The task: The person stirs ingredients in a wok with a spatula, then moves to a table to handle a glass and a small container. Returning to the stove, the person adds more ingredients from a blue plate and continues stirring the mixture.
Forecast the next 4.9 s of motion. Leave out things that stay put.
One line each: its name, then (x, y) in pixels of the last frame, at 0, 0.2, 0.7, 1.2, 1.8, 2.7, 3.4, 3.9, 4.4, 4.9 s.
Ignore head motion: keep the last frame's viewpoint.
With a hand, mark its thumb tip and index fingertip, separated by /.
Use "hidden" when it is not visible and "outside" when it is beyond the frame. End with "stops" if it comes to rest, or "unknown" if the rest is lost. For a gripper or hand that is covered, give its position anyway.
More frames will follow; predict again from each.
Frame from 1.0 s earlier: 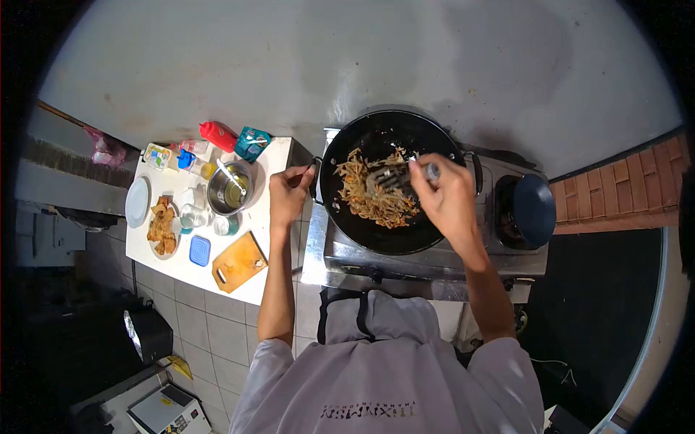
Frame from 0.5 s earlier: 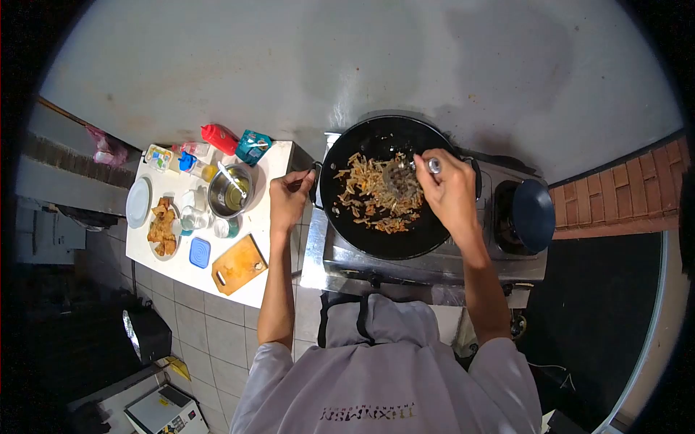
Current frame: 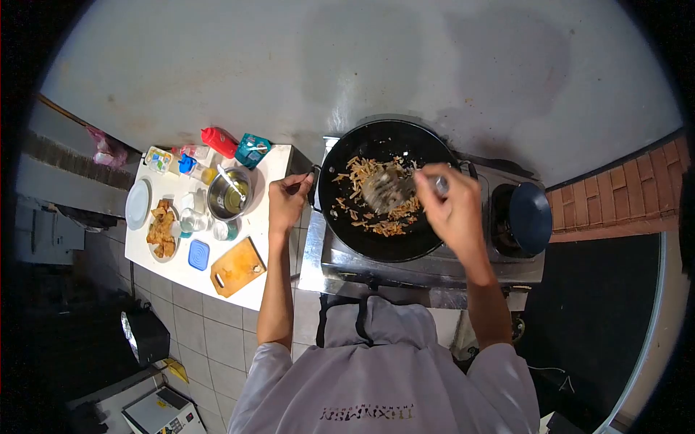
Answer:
slotted metal spatula: (400, 189) (380, 206) (394, 203) (389, 189) (377, 196) (389, 182) (374, 154) (421, 174) (431, 182) (409, 191)
right hand: (417, 176)/(423, 177) (387, 211)/(392, 202) (403, 207)/(407, 196) (398, 172)/(404, 170) (390, 181)/(395, 183) (407, 156)/(414, 166) (386, 155)/(384, 141) (430, 151)/(436, 151) (453, 155)/(454, 168) (423, 168)/(428, 176)

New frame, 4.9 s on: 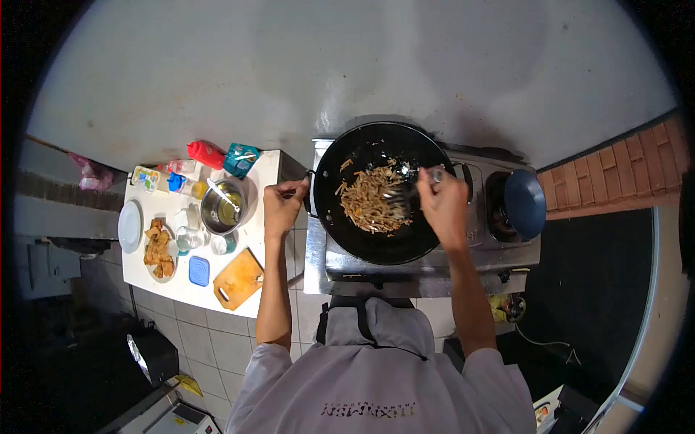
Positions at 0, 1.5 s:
slotted metal spatula: (408, 193) (415, 174)
right hand: (421, 170)/(426, 177) (437, 155)/(442, 161)

